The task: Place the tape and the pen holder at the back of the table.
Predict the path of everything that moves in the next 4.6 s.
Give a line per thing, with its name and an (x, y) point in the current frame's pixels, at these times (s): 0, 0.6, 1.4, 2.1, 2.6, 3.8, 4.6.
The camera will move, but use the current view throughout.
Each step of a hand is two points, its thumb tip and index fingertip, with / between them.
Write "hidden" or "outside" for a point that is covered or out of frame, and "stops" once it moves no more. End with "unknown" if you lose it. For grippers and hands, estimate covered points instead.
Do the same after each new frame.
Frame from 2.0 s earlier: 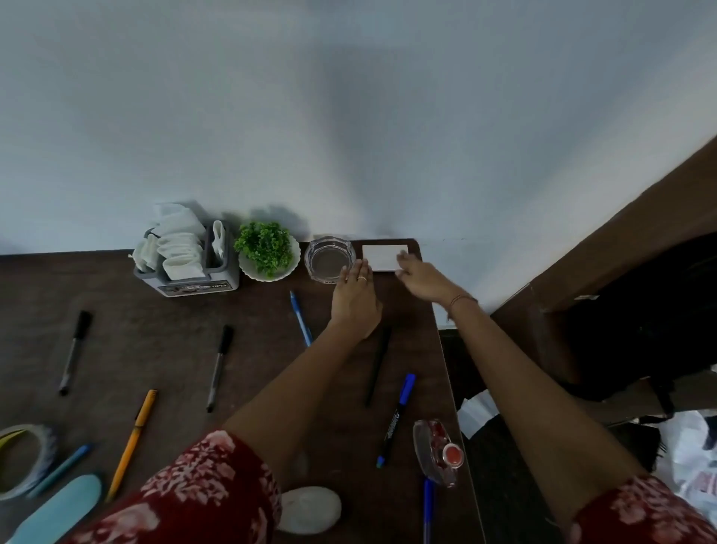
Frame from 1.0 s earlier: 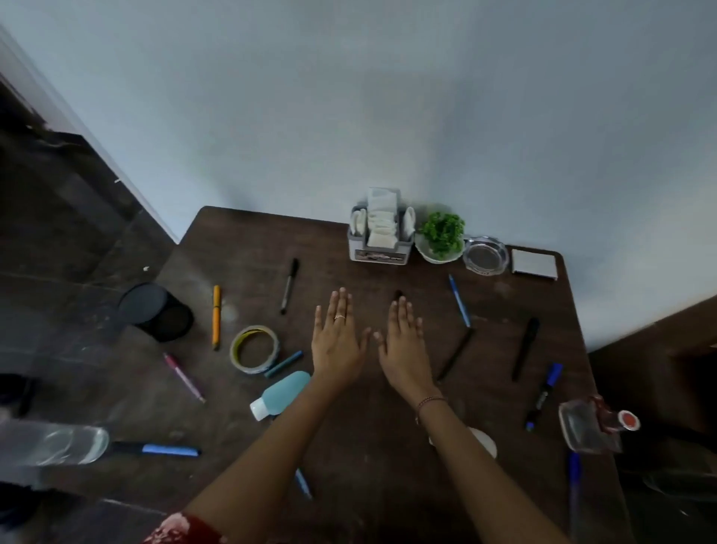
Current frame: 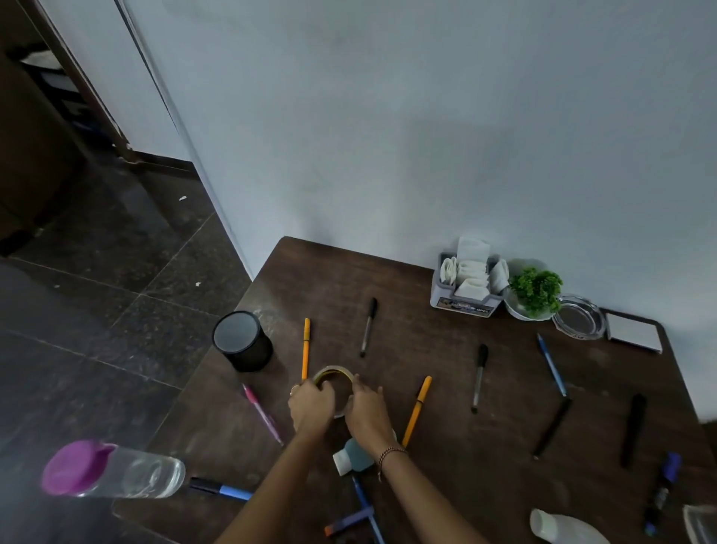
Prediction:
roll of tape: (334, 389) (375, 317) (406, 293) (410, 279) stops
black mesh pen holder: (242, 341) (242, 341) (242, 341) (242, 341) (242, 341) (242, 344) (354, 345)
left hand: (322, 384)/(320, 392) (361, 305)/(361, 306) (390, 287)/(390, 272) (399, 300)/(401, 280) (381, 292)/(383, 262) (199, 334)/(213, 349) (348, 358)/(330, 344)
right hand: (356, 392)/(361, 369) (395, 327)/(394, 317) (416, 319)/(422, 295) (403, 310)/(412, 287) (393, 309)/(402, 282) (251, 335)/(254, 334) (380, 354)/(378, 360)

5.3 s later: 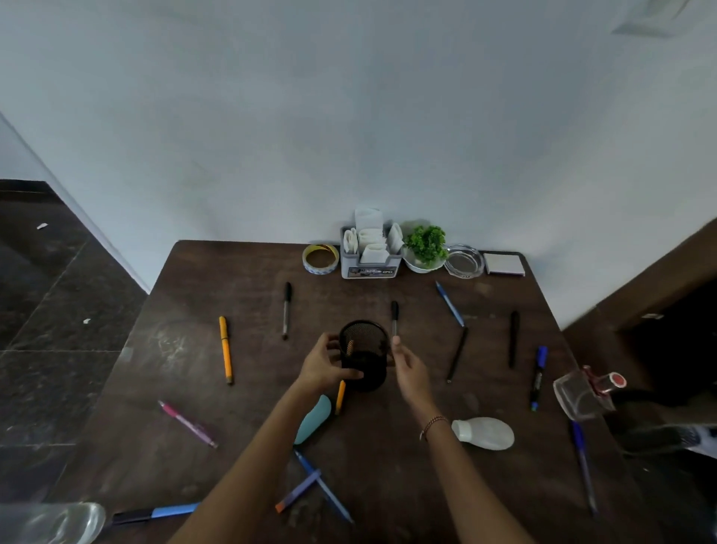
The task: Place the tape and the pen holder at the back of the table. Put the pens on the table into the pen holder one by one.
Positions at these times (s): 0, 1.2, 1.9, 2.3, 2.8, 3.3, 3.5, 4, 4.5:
black mesh pen holder: (364, 356) (399, 376) stops
clear pen with black cap: (394, 322) (394, 322) (394, 326) (394, 316) (399, 297) (406, 334) (406, 362) (400, 362) (395, 355)
left hand: (361, 378)/(343, 342) (381, 398)/(371, 350) (378, 318)/(387, 327) (388, 320)/(395, 316) (400, 293)/(392, 294) (405, 335)/(401, 326) (404, 340)/(402, 325) (391, 349)/(401, 333) (401, 328)/(393, 303)
right hand: (395, 339)/(385, 343) (429, 343)/(414, 354) (406, 336)/(398, 334) (394, 326)/(395, 319) (405, 305)/(402, 297) (406, 304)/(407, 299) (408, 330)/(405, 318) (408, 348)/(399, 323) (430, 338)/(427, 318)

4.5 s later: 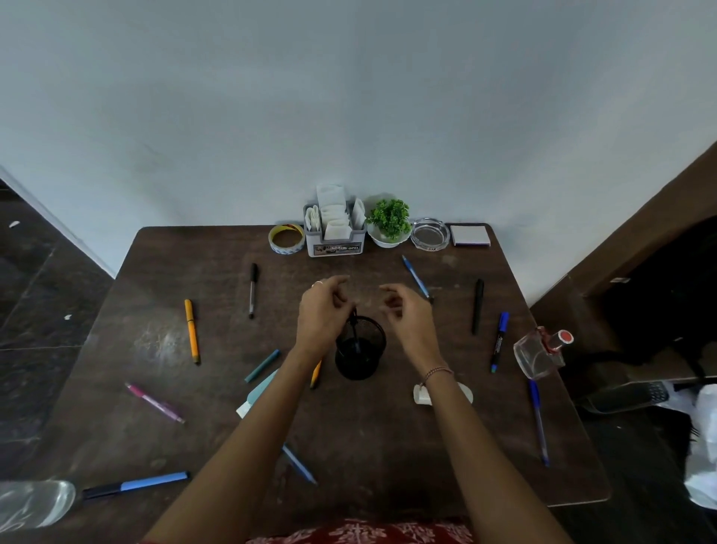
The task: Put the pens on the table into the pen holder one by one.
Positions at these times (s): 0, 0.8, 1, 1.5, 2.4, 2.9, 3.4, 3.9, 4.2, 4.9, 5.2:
slim black pen: (423, 313) (424, 317) (423, 318) (423, 327) (398, 306) (363, 308) (351, 328) (348, 331) (346, 337) stops
orange pen: (316, 374) (316, 374) (316, 374) (316, 374) (316, 374) (316, 374) (316, 374) (316, 374) (316, 374) (316, 374) (322, 353)
left hand: (356, 299)/(348, 275) (409, 313)/(415, 327) (411, 318)/(421, 333) (417, 338)/(425, 333) (393, 302)/(392, 300) (358, 285)/(355, 284) (348, 317)/(347, 313) (344, 326)/(339, 318) (340, 327)/(334, 320) (303, 343)/(308, 364) (311, 358)/(313, 375)
right hand: (385, 308)/(382, 288) (426, 339)/(425, 328) (424, 339)/(426, 328) (419, 338)/(425, 332) (396, 323)/(399, 310) (367, 332)/(368, 319) (354, 328)/(354, 322) (355, 330)/(352, 328) (357, 327)/(355, 325) (319, 383)/(313, 377) (325, 386)/(317, 377)

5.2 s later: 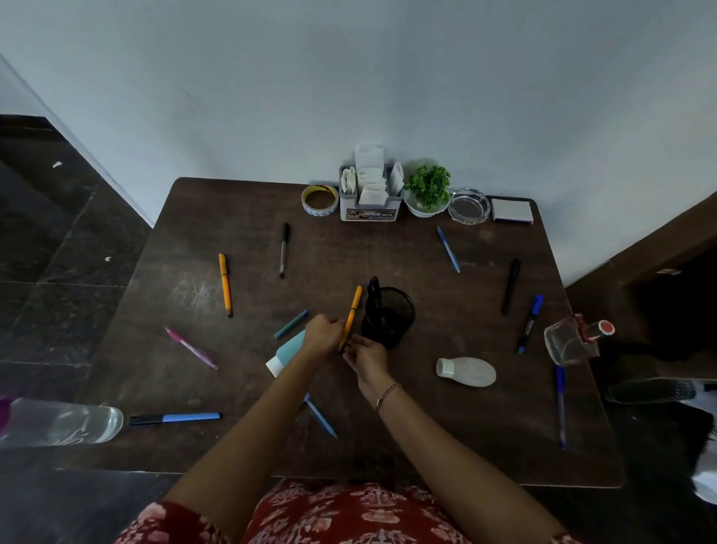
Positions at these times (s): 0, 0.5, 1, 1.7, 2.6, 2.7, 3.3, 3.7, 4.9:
orange pen: (350, 319) (340, 319) (331, 303) (397, 291) (397, 304) stops
left hand: (340, 322)/(342, 339) (334, 325)/(336, 331) (332, 277)/(325, 286) (395, 264)/(390, 242) (399, 285)/(406, 276) (398, 288)/(404, 280) (390, 268)/(384, 269) (431, 230)/(433, 228) (450, 277)/(458, 275)
right hand: (352, 350)/(345, 341) (335, 347)/(332, 340) (340, 336)/(339, 323) (397, 266)/(398, 256) (406, 286)/(407, 278) (405, 287)/(406, 282) (399, 280)/(400, 276) (452, 250)/(448, 250) (459, 280)/(455, 278)

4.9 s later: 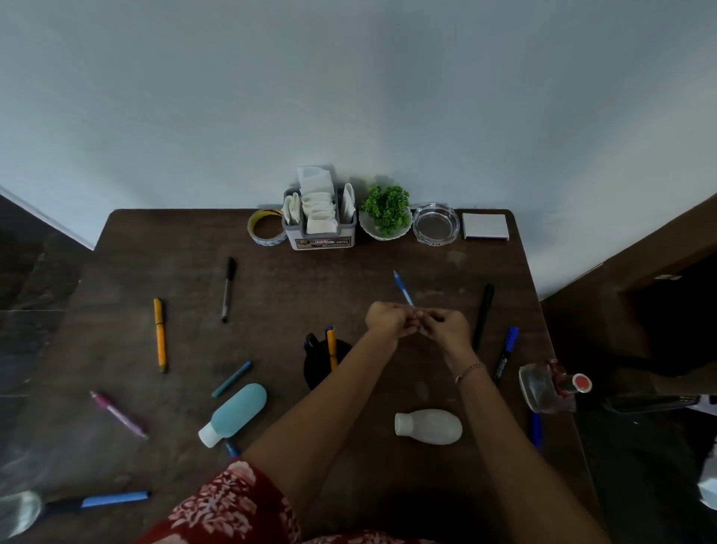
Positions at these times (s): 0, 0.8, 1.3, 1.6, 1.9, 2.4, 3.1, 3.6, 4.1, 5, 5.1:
light blue pen: (407, 296) (367, 308) (332, 335) (321, 359) (321, 367) (323, 371) stops
light blue pen: (232, 450) (232, 450) (232, 450) (232, 450) (232, 450) (232, 450) (232, 450) (232, 450) (251, 482) (288, 435) (285, 428)
left hand: (410, 315)/(416, 315) (361, 294)/(356, 293) (329, 321)/(324, 314) (321, 344)/(314, 333) (309, 355)/(306, 349) (308, 367)/(304, 358) (273, 376)/(271, 371) (219, 437)/(223, 436) (241, 496)/(249, 496) (291, 450)/(292, 453) (289, 443)/(288, 442)
right hand: (421, 316)/(418, 313) (380, 340)/(371, 332) (339, 345)/(340, 335) (321, 356)/(324, 344) (314, 368)/(323, 357) (320, 372)/(325, 357) (321, 365)/(323, 361) (255, 441)/(251, 439) (257, 496)/(255, 482) (300, 455)/(299, 440) (297, 447)/(294, 433)

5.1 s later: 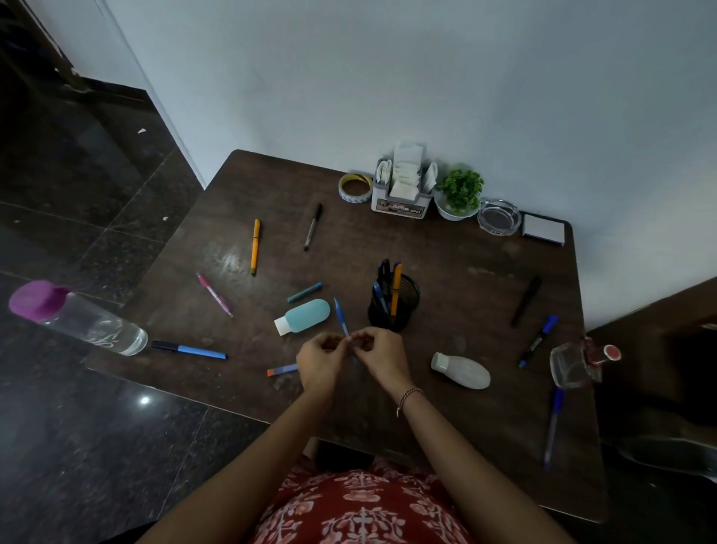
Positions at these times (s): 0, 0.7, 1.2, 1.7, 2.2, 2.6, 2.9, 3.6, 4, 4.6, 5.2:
light blue pen: (345, 330) (394, 273) (394, 283) (388, 294) stops
small purple lead case with orange cap: (283, 370) (283, 370) (283, 370) (283, 370) (283, 370) (283, 370) (283, 370) (286, 370) (313, 352) (363, 306) (396, 286)
left hand: (348, 340)/(346, 340) (388, 279)/(386, 274) (387, 269)/(390, 258) (383, 279)/(385, 271) (371, 276)/(371, 267) (312, 297)/(311, 294) (285, 336)/(284, 333) (280, 367)/(280, 364) (299, 350)/(304, 343) (356, 290)/(357, 282) (386, 289)/(391, 282)
right hand: (353, 345)/(351, 336) (392, 263)/(399, 259) (393, 279)/(397, 274) (390, 292)/(389, 285) (389, 283)/(392, 275) (321, 295)/(321, 291) (299, 339)/(298, 338) (309, 363)/(308, 360) (336, 352)/(334, 347) (376, 316)/(374, 309) (389, 293)/(390, 289)

